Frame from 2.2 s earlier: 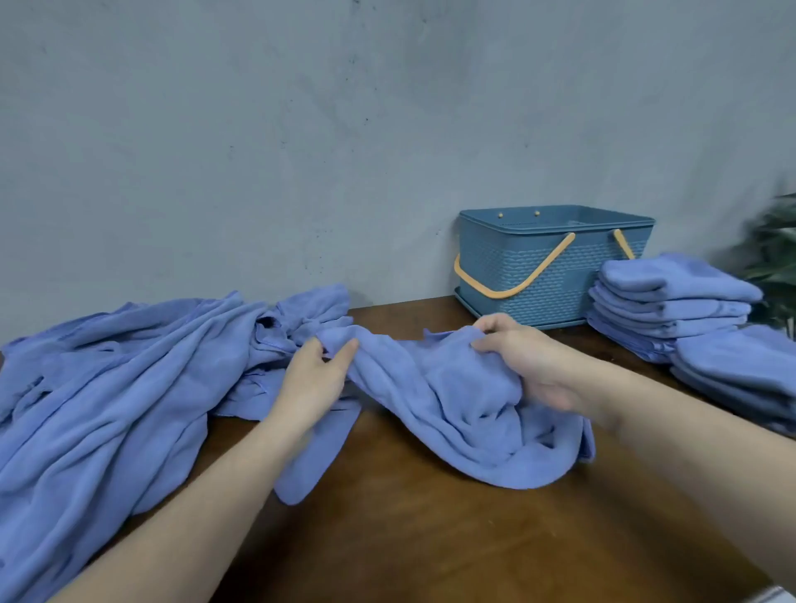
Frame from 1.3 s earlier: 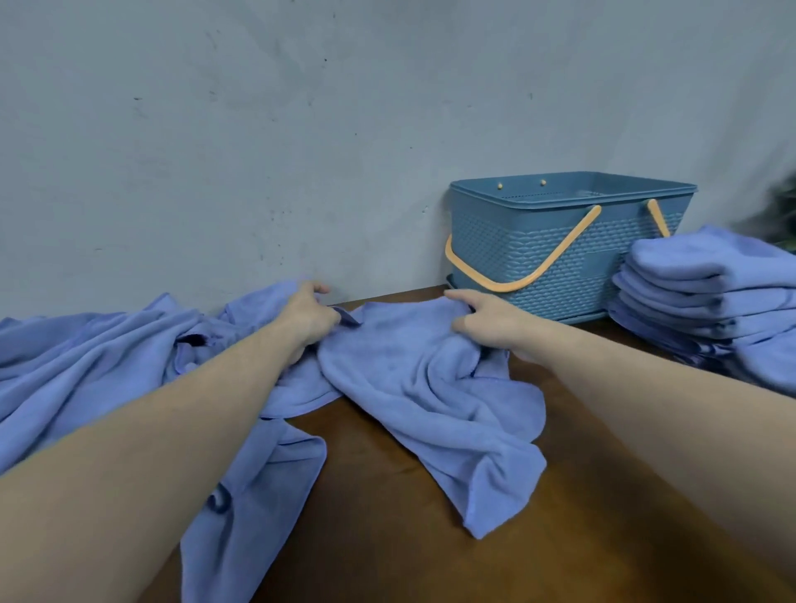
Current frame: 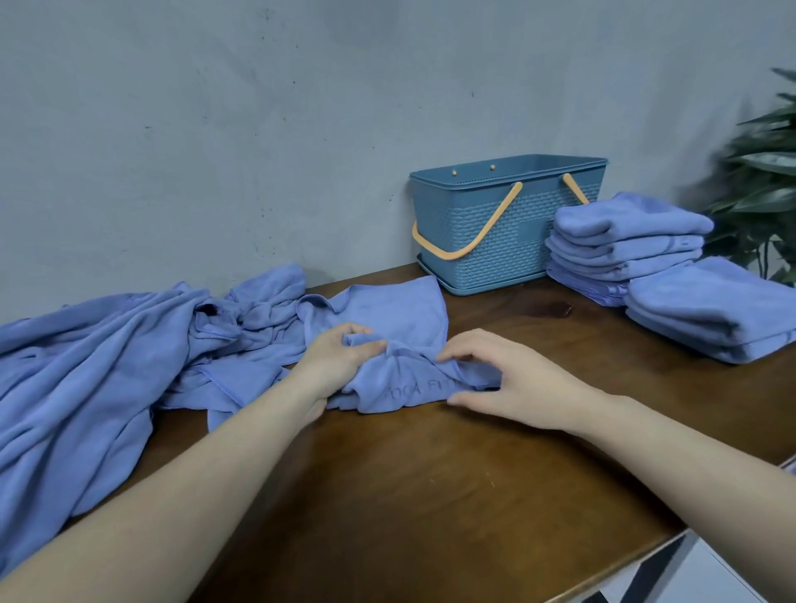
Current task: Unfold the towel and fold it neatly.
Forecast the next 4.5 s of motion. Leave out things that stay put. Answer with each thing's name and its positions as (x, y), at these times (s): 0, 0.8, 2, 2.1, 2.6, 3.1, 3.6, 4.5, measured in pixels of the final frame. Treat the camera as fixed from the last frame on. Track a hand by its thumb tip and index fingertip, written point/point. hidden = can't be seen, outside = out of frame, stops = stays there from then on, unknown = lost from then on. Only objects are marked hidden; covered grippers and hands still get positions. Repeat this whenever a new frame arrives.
blue towel: (392, 342) (377, 339) (385, 366) (383, 373) (409, 470) (423, 407) (433, 420) (434, 419)
left hand: (387, 339)/(373, 341) (400, 350)/(368, 373) (361, 348)/(355, 358) (374, 372)/(362, 375) (311, 507)/(314, 477) (350, 336)/(335, 332) (351, 380)/(342, 348) (326, 371)/(335, 355)
right hand: (449, 394)/(438, 361) (437, 370)/(432, 366) (442, 388)/(453, 383) (446, 376)/(458, 387) (476, 419)/(482, 439) (456, 312)/(475, 334) (399, 325)/(388, 324) (398, 356)/(393, 330)

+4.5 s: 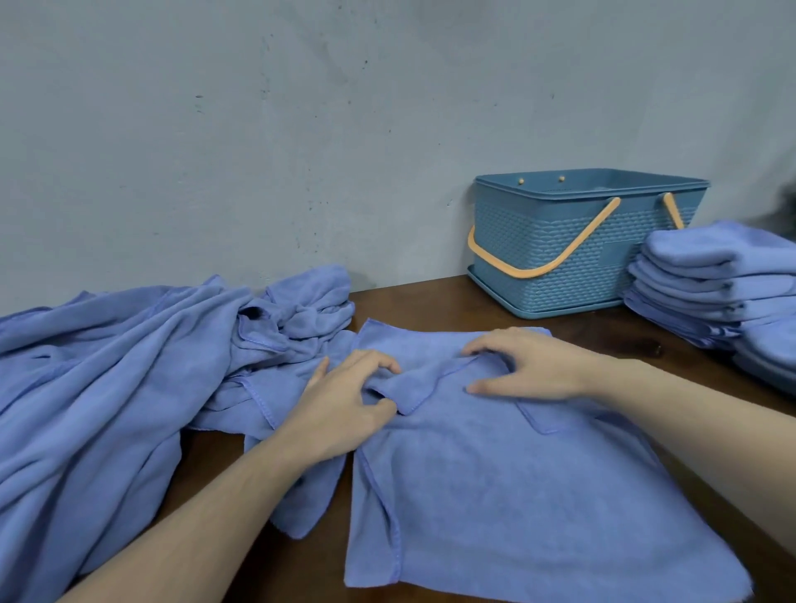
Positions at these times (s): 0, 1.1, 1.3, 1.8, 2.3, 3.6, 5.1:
blue towel: (522, 472) (499, 458) (496, 458) (481, 428) (481, 431) (498, 411) (477, 391)
left hand: (393, 400)/(402, 380) (393, 321)/(387, 335) (384, 329)/(389, 338) (374, 320)/(371, 317) (351, 330)/(355, 328) (320, 423)/(321, 433) (356, 410)/(352, 354)
right hand: (473, 388)/(463, 354) (535, 375)/(546, 345) (560, 352)/(552, 349) (528, 321)/(524, 328) (535, 328)/(536, 299) (658, 441)/(643, 432) (573, 424)/(580, 436)

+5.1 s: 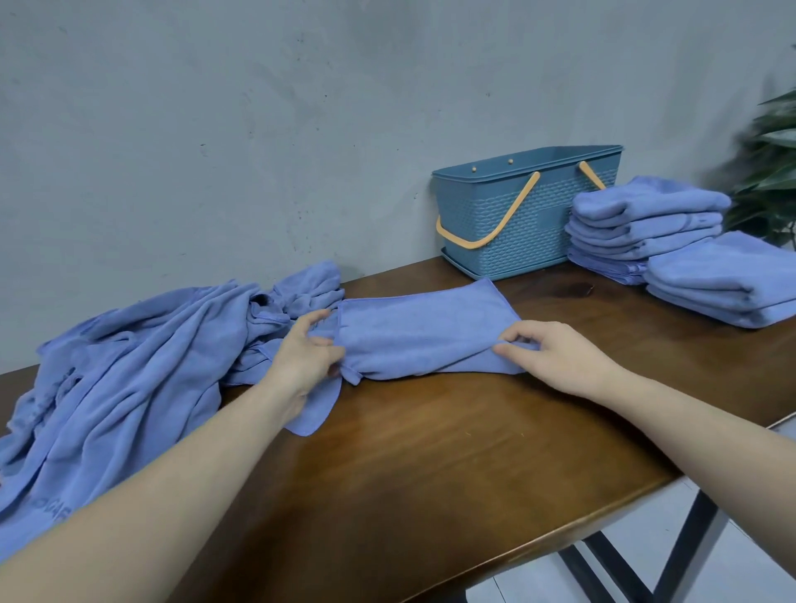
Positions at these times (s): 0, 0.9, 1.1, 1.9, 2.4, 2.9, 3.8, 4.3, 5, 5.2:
blue towel: (423, 332) (424, 331) (423, 329) (432, 354) (432, 370) (432, 376) (464, 388) (455, 378) (442, 359) (443, 363)
left hand: (337, 356)/(331, 318) (345, 373)/(353, 340) (333, 369)/(340, 345) (342, 369)/(351, 351) (320, 408)/(344, 411) (321, 438)/(331, 437) (322, 392)/(344, 406) (349, 384)/(363, 347) (345, 347)/(353, 318) (347, 353)/(353, 324)
right hand: (495, 346)/(501, 354) (497, 339)/(509, 355) (500, 339)/(512, 355) (528, 355)/(539, 349) (559, 387)/(552, 381) (559, 437)/(542, 407) (613, 349)/(600, 354) (570, 322)/(552, 310) (528, 312)/(507, 302) (531, 318)/(509, 312)

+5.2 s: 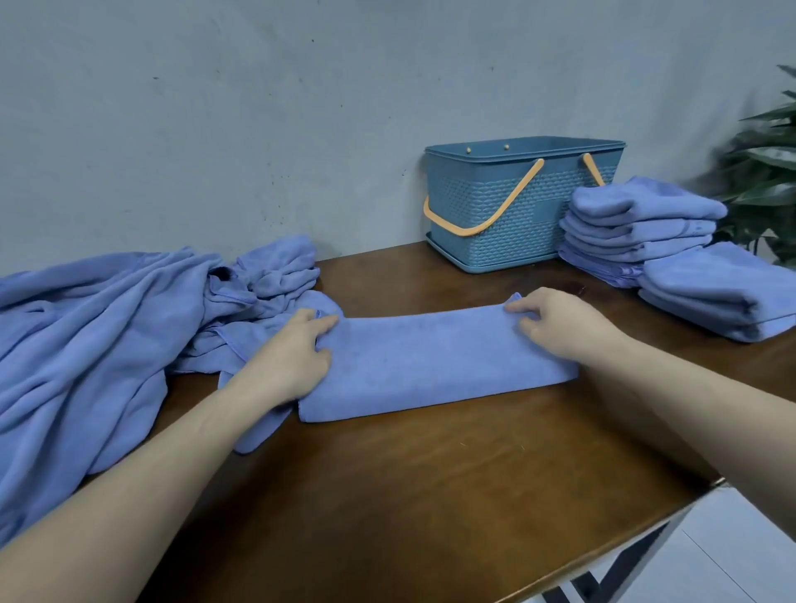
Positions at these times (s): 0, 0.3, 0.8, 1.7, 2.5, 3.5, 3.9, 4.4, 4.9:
blue towel: (429, 358) (428, 361) (421, 359) (444, 355) (441, 353) (365, 345) (365, 355) (375, 358) (381, 344)
left hand: (322, 342)/(330, 308) (327, 347)/(329, 331) (374, 365)/(385, 344) (367, 348)/(365, 368) (370, 349)/(372, 364) (321, 319)/(312, 290) (323, 344)/(316, 333) (340, 356)/(328, 305) (367, 341)/(355, 291)
right hand: (526, 316)/(501, 307) (517, 318)/(502, 310) (478, 334)/(462, 326) (519, 331)/(542, 325) (497, 314)/(512, 306) (417, 388)/(400, 358) (407, 391)/(407, 381) (402, 331)/(427, 307) (421, 318)/(416, 307)

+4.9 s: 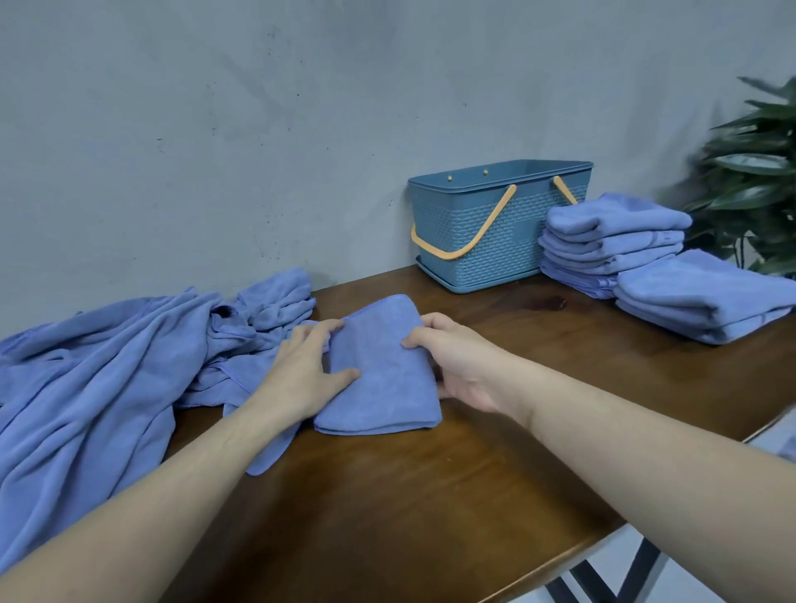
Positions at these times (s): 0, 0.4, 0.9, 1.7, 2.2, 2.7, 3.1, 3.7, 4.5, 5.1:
blue towel: (379, 367) (538, 313) (765, 239) (764, 242) (620, 245) stops
blue towel: hidden (302, 340) (302, 340) (302, 340) (302, 340) (302, 340) (302, 340) (308, 344) (357, 349) (431, 398)
left hand: (360, 366)/(346, 320) (481, 313)/(470, 286) (683, 252)/(684, 237) (691, 272)/(652, 271) (480, 351)/(478, 346) (296, 382)/(289, 365) (284, 361)/(285, 368) (299, 363)/(300, 332) (316, 345)/(315, 336) (345, 372)/(345, 370)
right hand: (407, 342)/(403, 332) (548, 291)/(524, 300) (745, 240)/(734, 227) (718, 251)/(692, 254) (530, 340)/(514, 324) (363, 373)/(348, 360) (320, 350)/(311, 327) (346, 340)/(356, 344) (385, 335)/(371, 347) (380, 374)/(381, 372)

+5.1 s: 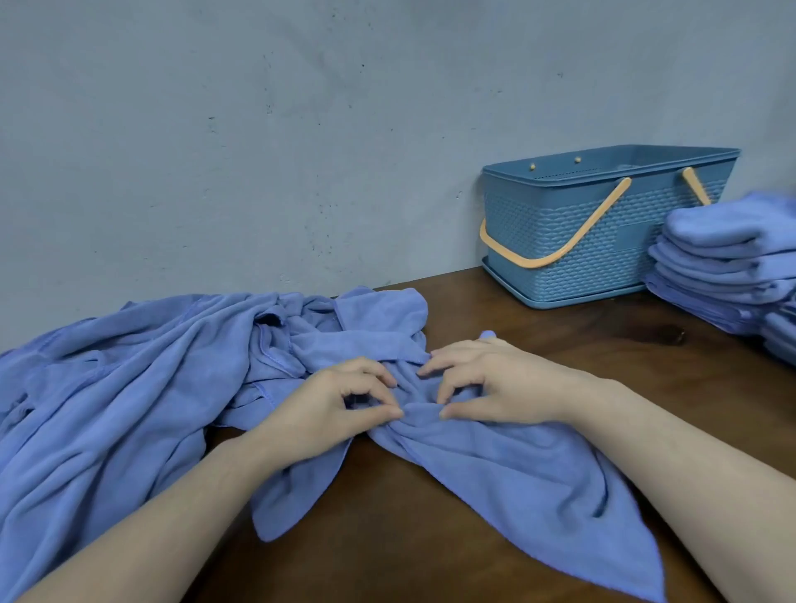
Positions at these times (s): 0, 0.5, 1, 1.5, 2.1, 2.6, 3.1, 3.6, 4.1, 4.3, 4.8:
blue towel: (498, 441) (510, 406) (485, 422) (505, 394) (506, 402) (507, 407) (517, 412) (517, 452) (490, 413) (492, 423) (494, 424)
left hand: (398, 409)/(397, 403) (355, 371)/(357, 363) (432, 362)/(432, 373) (397, 296)/(386, 313) (435, 274)/(440, 303) (410, 319)/(402, 352) (416, 363)/(399, 382) (409, 338)/(407, 326) (378, 281)/(382, 255) (393, 301)/(399, 275) (430, 322)/(426, 301)
right hand: (439, 413)/(440, 408) (487, 323)/(498, 338) (443, 384)/(446, 365) (496, 348)/(519, 342) (496, 311)/(514, 312) (505, 315)/(503, 309) (509, 313)/(507, 325) (531, 313)/(534, 323) (523, 278)/(516, 280) (513, 320)/(502, 285) (443, 340)/(440, 309)

